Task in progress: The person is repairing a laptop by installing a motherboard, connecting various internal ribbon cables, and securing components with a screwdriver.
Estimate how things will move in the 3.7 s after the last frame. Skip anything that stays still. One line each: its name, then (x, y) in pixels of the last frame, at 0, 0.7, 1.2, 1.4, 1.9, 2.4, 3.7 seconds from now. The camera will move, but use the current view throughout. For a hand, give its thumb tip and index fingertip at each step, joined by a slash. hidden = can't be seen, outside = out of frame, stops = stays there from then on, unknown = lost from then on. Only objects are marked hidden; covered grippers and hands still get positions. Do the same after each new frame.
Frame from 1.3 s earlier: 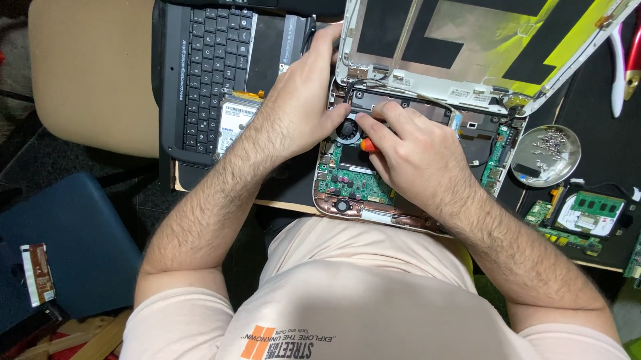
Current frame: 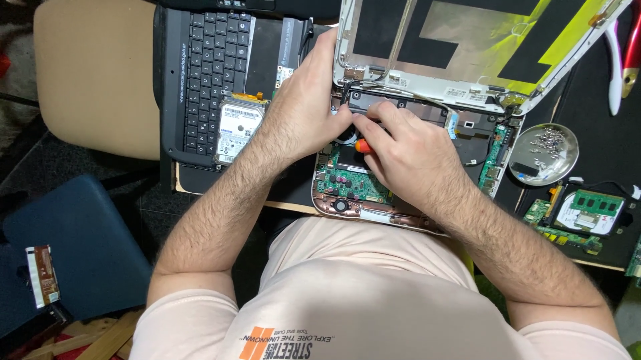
orange-handled screwdriver: (364, 146) (365, 146) (365, 147) (371, 149) (467, 170) (457, 222) (455, 186)
left hand: (342, 105)/(343, 29) (346, 103)/(346, 31) (346, 107)/(333, 17) (346, 109)/(324, 21) (366, 150)/(368, 125) (368, 145)/(373, 127) (304, 145)/(306, 126)
right hand: (369, 141)/(358, 117) (371, 143)/(361, 117) (371, 144)/(360, 115) (373, 145)/(360, 121) (452, 154)/(441, 145) (438, 204)/(431, 194) (452, 187)/(457, 172)

